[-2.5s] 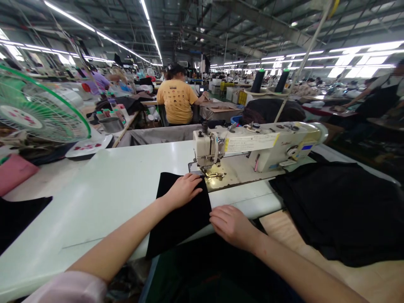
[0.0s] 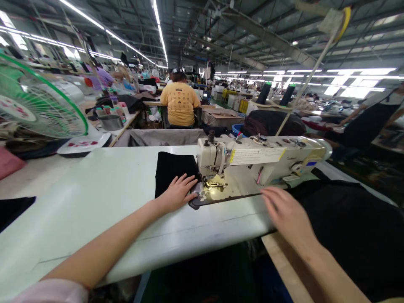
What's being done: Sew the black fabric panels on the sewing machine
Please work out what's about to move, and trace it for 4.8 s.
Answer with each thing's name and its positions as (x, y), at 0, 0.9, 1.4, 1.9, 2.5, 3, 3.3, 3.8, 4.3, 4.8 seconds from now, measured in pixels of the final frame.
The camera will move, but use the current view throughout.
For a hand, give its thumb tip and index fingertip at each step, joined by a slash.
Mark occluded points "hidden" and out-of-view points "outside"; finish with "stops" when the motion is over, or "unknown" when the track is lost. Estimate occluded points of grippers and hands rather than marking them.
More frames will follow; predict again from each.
black fabric panel: (175, 175) (161, 157) stops
black fabric panel: hidden (358, 226) (372, 231) (354, 230) (361, 254) (265, 269) (216, 215) (218, 234) (199, 246) (195, 221)
left hand: (197, 194)/(198, 181) (193, 165)/(191, 161) (245, 225)/(258, 211) (249, 236)/(260, 222) (269, 239)/(280, 208) (239, 176)/(233, 178) (205, 174)/(198, 176) unknown
right hand: (268, 199)/(260, 194) (332, 218)/(329, 218) (307, 207)/(303, 208) (332, 216)/(326, 216) (313, 227)/(312, 229) outside/(286, 214) (255, 187)/(254, 184) (333, 245)/(314, 234) (233, 243)/(242, 262) (218, 198)/(216, 202)

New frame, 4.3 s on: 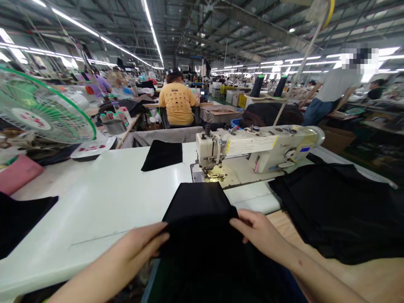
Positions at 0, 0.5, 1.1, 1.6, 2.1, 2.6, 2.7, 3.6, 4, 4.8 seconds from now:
black fabric panel: (201, 223) (197, 207) (205, 208) (203, 205) (204, 205) (203, 204) (205, 202) (175, 198) (181, 221) (187, 208)
right hand: (229, 219)/(238, 233) (217, 186)/(215, 189) (240, 187)/(239, 186) (239, 188)/(240, 187) (240, 189)/(241, 187) (241, 185)/(241, 185) (243, 183)/(242, 183) (217, 228)/(218, 226) (216, 230)/(210, 234) (220, 220)/(214, 222)

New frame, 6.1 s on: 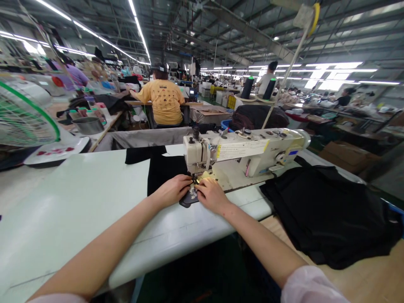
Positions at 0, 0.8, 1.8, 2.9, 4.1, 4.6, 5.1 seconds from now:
black fabric panel: (166, 174) (157, 200) (149, 219) (140, 215) stops
left hand: (189, 187)/(194, 185) (157, 198)/(161, 185) (159, 202)/(163, 192) unknown
right hand: (198, 192)/(194, 190) (148, 224)/(164, 195) (195, 217)/(196, 199) (221, 215)/(219, 198) (222, 212)/(217, 196) (221, 212)/(218, 197) (224, 212)/(222, 199)

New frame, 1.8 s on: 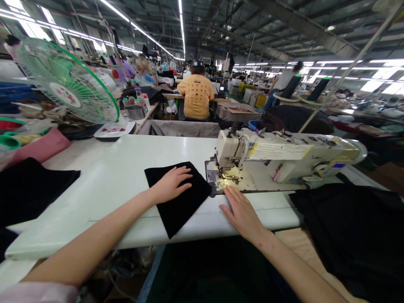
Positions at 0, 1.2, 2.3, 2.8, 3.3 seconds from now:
right hand: (221, 206)/(222, 190) (244, 211)/(243, 194) (245, 208)/(242, 192) (244, 207)/(243, 193) (248, 208)/(246, 195)

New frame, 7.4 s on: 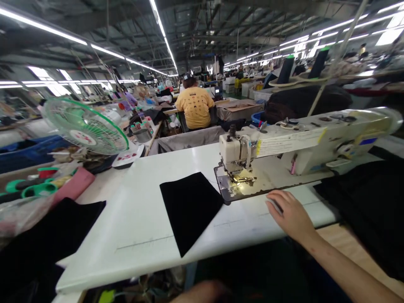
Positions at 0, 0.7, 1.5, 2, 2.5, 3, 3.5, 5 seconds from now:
black fabric panel: (189, 207) (193, 208) (219, 207) (224, 221) (226, 223) (230, 211) (231, 210) (227, 228)
left hand: outside (203, 170)/(199, 173) (192, 185)/(185, 183) (209, 186)/(203, 188) (209, 188)/(204, 190) (212, 191)/(207, 179) (229, 219)/(224, 198) (208, 194)/(207, 193)
right hand: (266, 202)/(264, 198) (269, 202)/(265, 200) (259, 198)/(255, 199) (252, 189)/(253, 192) (257, 182)/(251, 190) (251, 191)/(246, 185) (239, 205)/(237, 186) (255, 193)/(254, 188)

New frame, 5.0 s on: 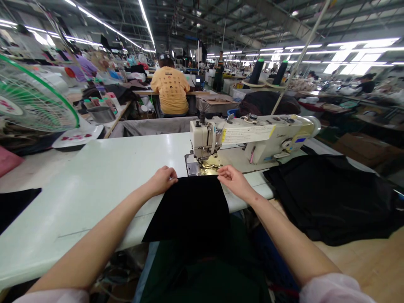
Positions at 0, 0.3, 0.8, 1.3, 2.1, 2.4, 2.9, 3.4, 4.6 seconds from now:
black fabric panel: (191, 210) (192, 209) (191, 210) (192, 211) (193, 213) (193, 216) (199, 214) (197, 211) (199, 208)
left hand: (176, 180)/(175, 180) (176, 178)/(174, 180) (173, 180)/(170, 179) (168, 181)/(171, 177) (184, 178)/(185, 173) (211, 181)/(210, 182) (211, 180)/(210, 181) (195, 186)/(192, 187) (171, 186)/(168, 183)
right hand: (218, 177)/(218, 174) (220, 178)/(218, 174) (218, 178)/(218, 177) (216, 177)/(220, 178) (214, 183)/(219, 178) (212, 184)/(215, 181) (211, 183)/(215, 181) (216, 177)/(218, 177) (220, 173)/(225, 175)

